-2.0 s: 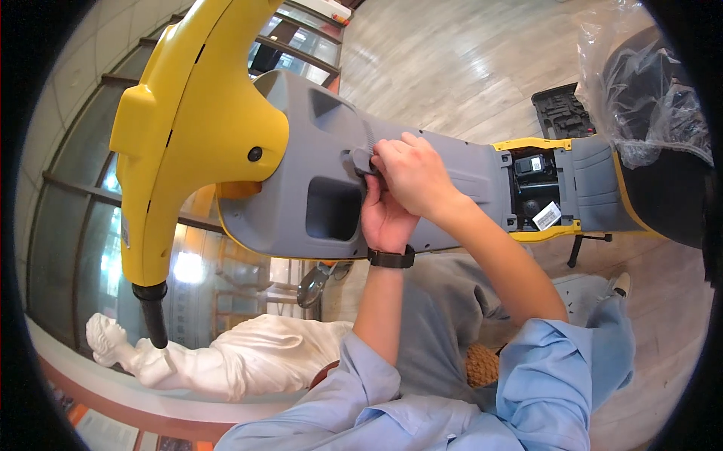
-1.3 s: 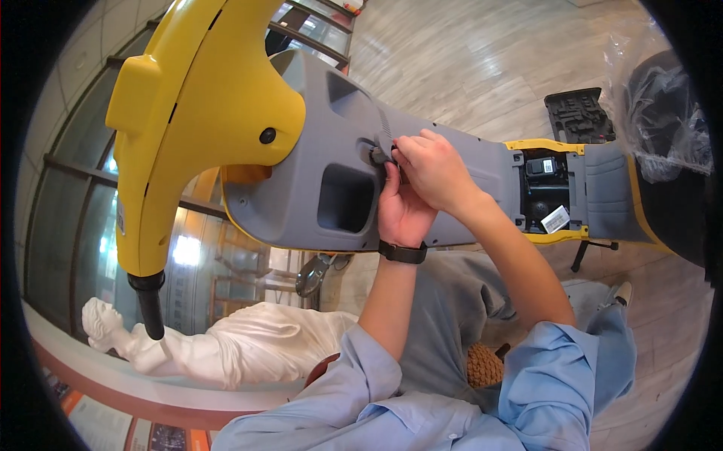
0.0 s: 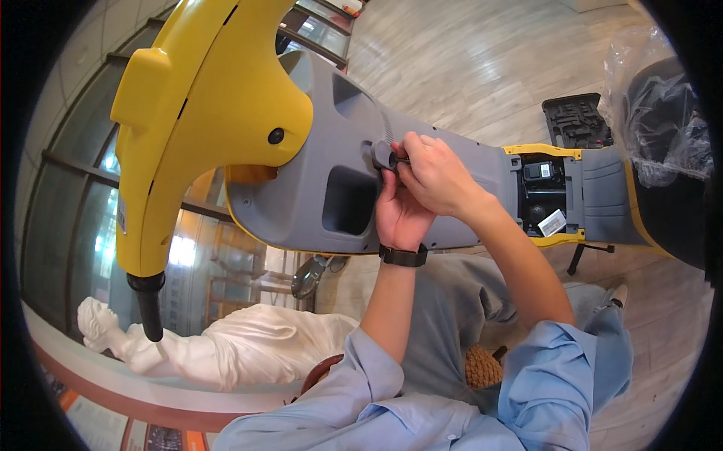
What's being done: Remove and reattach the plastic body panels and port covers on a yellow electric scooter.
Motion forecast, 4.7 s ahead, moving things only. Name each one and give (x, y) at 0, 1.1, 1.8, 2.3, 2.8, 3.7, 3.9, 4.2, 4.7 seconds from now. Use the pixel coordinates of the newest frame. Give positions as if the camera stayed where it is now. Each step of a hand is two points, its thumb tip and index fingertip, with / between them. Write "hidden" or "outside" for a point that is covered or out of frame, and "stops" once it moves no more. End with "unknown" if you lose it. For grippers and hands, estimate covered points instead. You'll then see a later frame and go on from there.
gray plastic bag hook: (383, 154) (382, 155) (381, 154) (366, 152) (366, 152) (387, 156) (390, 155) (400, 162) (428, 183)
left hand: (386, 166)/(396, 149) (388, 170)/(401, 153) (384, 170)/(398, 155) (368, 167)/(394, 153) (370, 167)/(383, 151) (386, 168)/(414, 157) (393, 168)/(416, 158) (398, 176)/(411, 161) (412, 193)/(409, 171)
right hand: (397, 160)/(406, 155) (400, 165)/(407, 157) (400, 157)/(412, 156) (396, 161)/(401, 150) (389, 157)/(405, 154) (403, 167)/(407, 161) (404, 165)/(408, 161) (415, 167)/(414, 164) (440, 192)/(442, 188)

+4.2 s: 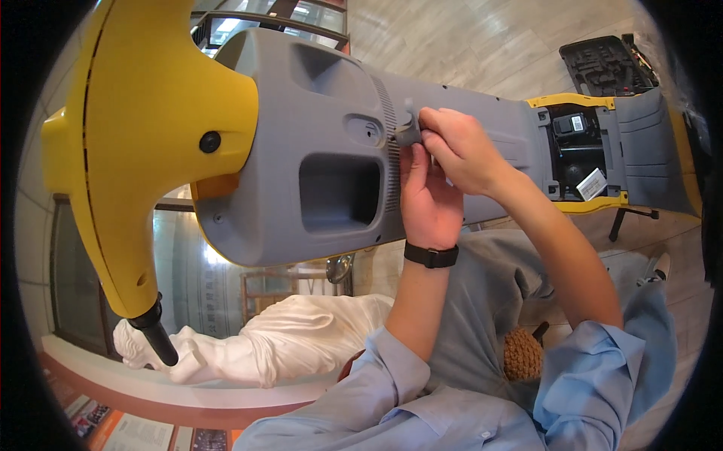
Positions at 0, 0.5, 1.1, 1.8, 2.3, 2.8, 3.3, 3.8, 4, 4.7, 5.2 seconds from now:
gray plastic bag hook: (409, 132) (445, 153) (444, 155) (447, 161) (439, 190) (440, 215) (422, 134) (407, 118) (397, 134) (382, 132) (381, 132)
metal screwdriver bit: hidden hidden (486, 153) (490, 160) (491, 191) (486, 176) (460, 115) (433, 111) (424, 110) (405, 99) (403, 97)
left hand: (408, 149)/(422, 129) (426, 168)/(421, 142) (423, 174)/(427, 148) (414, 175)/(433, 158) (391, 191)/(404, 182) (374, 192)/(387, 184) (380, 226)/(255, 256) (327, 222)/(233, 254) (323, 225)/(230, 255) (325, 227)/(230, 265) (375, 172)/(412, 158)
right hand: (427, 136)/(426, 132) (460, 162)/(463, 156) (447, 172)/(474, 164) (453, 186)/(460, 153) (451, 217)/(483, 196) (448, 205)/(475, 189) (417, 133)/(453, 133) (407, 114)/(436, 113) (399, 132)/(434, 125) (401, 126)/(412, 110) (406, 119)/(417, 106)

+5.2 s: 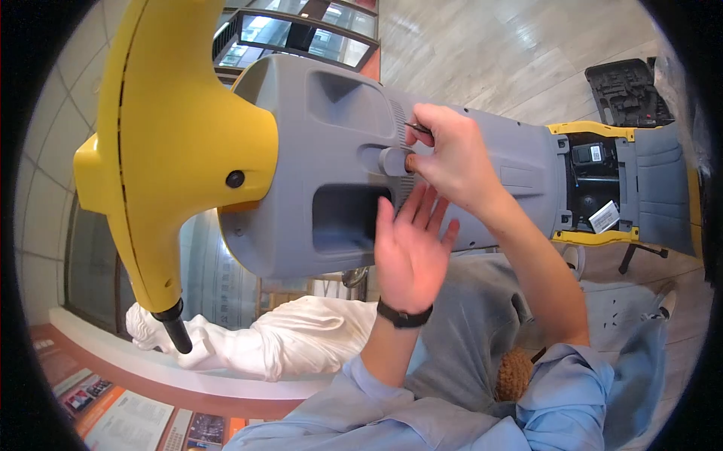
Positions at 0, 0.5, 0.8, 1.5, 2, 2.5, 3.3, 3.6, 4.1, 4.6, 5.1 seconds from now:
metal screwdriver bit: (418, 127) (421, 142) (414, 142) (424, 161) (419, 165) hidden hidden (418, 159) (406, 158) hidden hidden
left hand: (387, 199)/(424, 185) (392, 173)/(415, 147) (395, 174)/(416, 149) (391, 175)/(406, 149) (392, 176)/(408, 150) (389, 178)/(406, 157) (393, 176)/(416, 156) (401, 172)/(428, 153) (381, 290)/(307, 321) (339, 242)/(255, 264) (339, 242)/(255, 265)
right hand: (419, 149)/(430, 138) (416, 154)/(428, 145) (409, 162)/(429, 150) (434, 164)/(425, 152) (430, 167)/(424, 157) (417, 166)/(429, 164) (423, 169)/(427, 165) (417, 164)/(426, 154) (407, 163)/(424, 155) stops

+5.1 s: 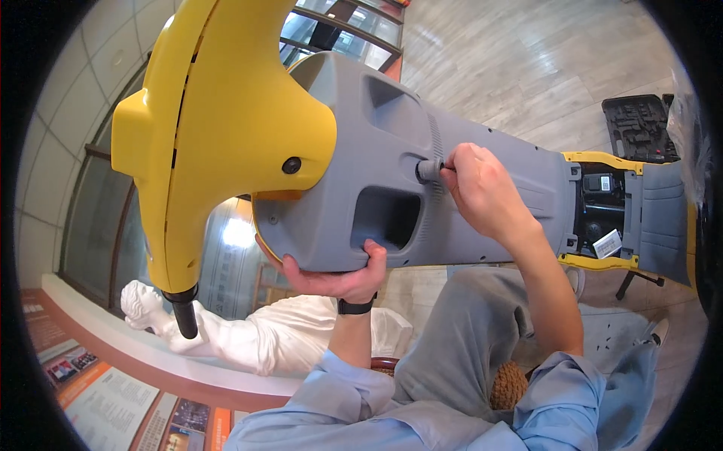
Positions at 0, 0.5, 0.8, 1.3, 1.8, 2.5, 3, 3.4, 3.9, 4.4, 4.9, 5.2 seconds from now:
gray plastic bag hook: (429, 170) (426, 172) (427, 175) (430, 171) (425, 172) (428, 173) (434, 173) (436, 173) (435, 173) (440, 207) (465, 208) (461, 232)
metal screwdriver bit: hidden hidden (442, 174) (447, 166) hidden hidden (453, 173) (480, 157) (489, 165) (487, 185) (523, 186) (512, 200)
left hand: (363, 242)/(281, 256) (363, 242)/(280, 255) (362, 242)/(278, 254) (363, 239)/(276, 256) (361, 244)/(280, 252) (431, 249)/(453, 234) (416, 177)/(457, 168) (422, 183)/(457, 166) (434, 191)/(453, 172) (447, 204)/(455, 213) (438, 214)/(456, 203) (427, 228)/(441, 220)
right hand: (441, 171)/(456, 167) (436, 170)/(453, 167) (438, 175)/(453, 173) (444, 171)/(459, 169) (436, 171)/(455, 174) (445, 176)/(458, 172) (453, 178)/(466, 174) (450, 169)/(472, 172) (454, 181)/(484, 177) (456, 219)/(489, 195) (479, 219)/(514, 199) (480, 236)/(514, 210)

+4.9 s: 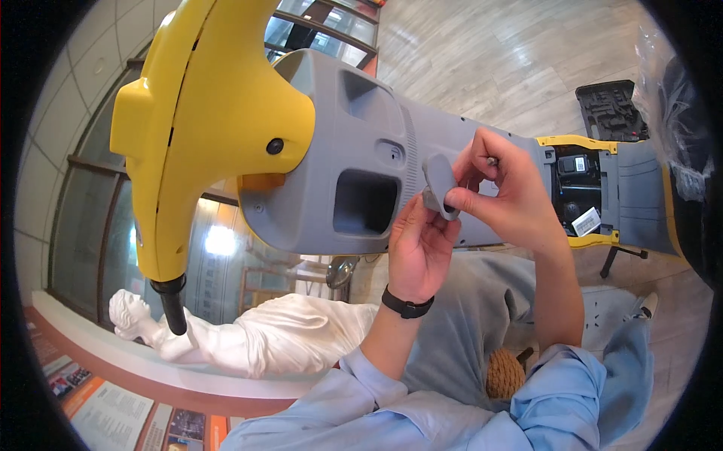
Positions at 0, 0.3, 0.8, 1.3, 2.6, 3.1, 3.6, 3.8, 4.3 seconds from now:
gray plastic bag hook: (439, 188) (437, 211) (424, 207) (417, 164) (405, 156) (403, 153) (394, 146) stops
metal screwdriver bit: (493, 162) (484, 177) (476, 177) (454, 142) (431, 152) (442, 152) (416, 156) (426, 130) (425, 127)
left hand: (415, 196)/(432, 185) (405, 209)/(417, 201) (394, 207)/(396, 199) (377, 234)/(253, 261) (349, 230)/(254, 235) (339, 237)/(251, 253) (329, 230)/(246, 247) (330, 227)/(248, 245) (351, 229)/(262, 245)
right hand: (453, 196)/(485, 175) (456, 213)/(486, 185) (432, 209)/(468, 186) (426, 167)/(450, 156) (421, 162)/(436, 151) (418, 158)/(433, 151) (405, 158)/(419, 150) (407, 154)/(424, 140) (397, 158)/(428, 146)

